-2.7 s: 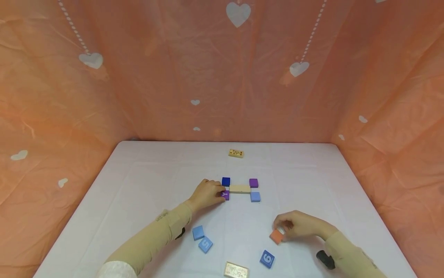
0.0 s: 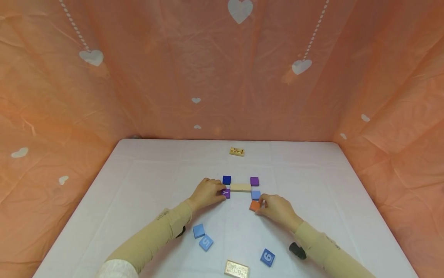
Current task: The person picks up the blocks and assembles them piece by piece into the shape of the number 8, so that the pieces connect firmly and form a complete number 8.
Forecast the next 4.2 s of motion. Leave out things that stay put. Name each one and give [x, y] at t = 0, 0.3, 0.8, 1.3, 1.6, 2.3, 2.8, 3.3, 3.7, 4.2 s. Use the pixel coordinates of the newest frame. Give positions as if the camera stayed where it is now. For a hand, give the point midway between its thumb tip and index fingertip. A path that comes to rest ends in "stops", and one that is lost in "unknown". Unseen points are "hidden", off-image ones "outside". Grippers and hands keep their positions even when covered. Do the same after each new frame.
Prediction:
right hand: [255, 210] [254, 209] [254, 209] [253, 209] [253, 210] [258, 211] [260, 227] [263, 247] [265, 255] [264, 253]

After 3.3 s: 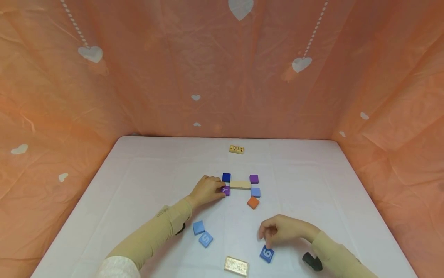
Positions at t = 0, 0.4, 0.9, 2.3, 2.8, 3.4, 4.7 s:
dark blue block marked 6: [267, 253] [267, 253] [265, 250] [244, 223] [233, 212] [230, 204] [229, 202]
right hand: [262, 244] [265, 252] [264, 249] [243, 223] [233, 213] [229, 207] [228, 205]

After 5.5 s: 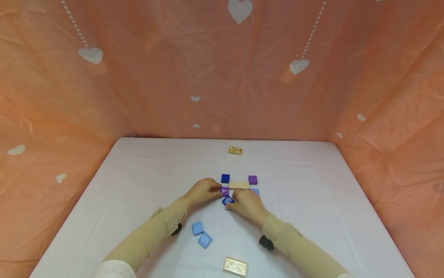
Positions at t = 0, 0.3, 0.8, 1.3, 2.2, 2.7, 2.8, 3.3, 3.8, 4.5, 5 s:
wooden block with pale print: [235, 267] [235, 267] [235, 267] [235, 267] [236, 261] [237, 245] [237, 240] [237, 219] [238, 211] stops
right hand: [226, 204] [228, 203] [233, 219] [234, 246] [235, 262] [236, 244] [236, 239] [237, 219] [237, 211] [238, 210] [228, 218]

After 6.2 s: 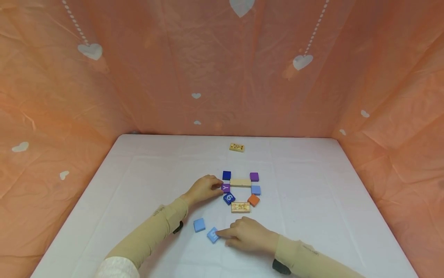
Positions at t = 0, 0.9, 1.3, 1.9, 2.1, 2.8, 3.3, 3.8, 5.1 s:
light blue block marked 5: [214, 236] [249, 225] [264, 219] [293, 192] [293, 192] [292, 192] [288, 184] [271, 173] [250, 168]
right hand: [218, 240] [254, 232] [269, 225] [278, 219] [279, 215] [292, 191] [287, 184] [271, 173] [249, 168]

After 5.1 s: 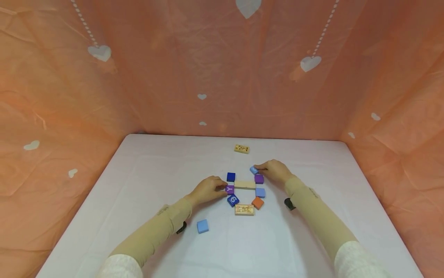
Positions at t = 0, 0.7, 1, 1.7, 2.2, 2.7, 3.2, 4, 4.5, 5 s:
plain light blue block: [203, 226] [203, 226] [203, 226] [203, 226] [203, 226] [203, 224] [201, 212] [205, 186] [215, 172] [224, 167]
left hand: [225, 190] [225, 191] [224, 191] [212, 201] [200, 223] [198, 227] [196, 214] [200, 188] [210, 174] [220, 168]

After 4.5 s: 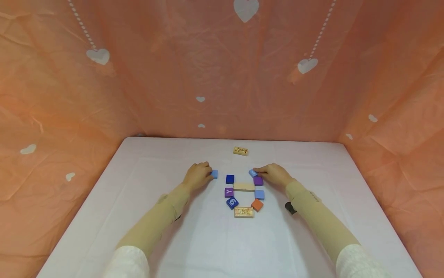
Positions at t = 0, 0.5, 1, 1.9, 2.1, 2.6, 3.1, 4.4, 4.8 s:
plain light blue block: [214, 174] [223, 169] [230, 169] [233, 170] stops
left hand: [209, 176] [218, 170] [225, 168] [228, 169] stops
right hand: [253, 173] [253, 173] [252, 172] [253, 172] [253, 172] [253, 172] [250, 168] [243, 158] [245, 163]

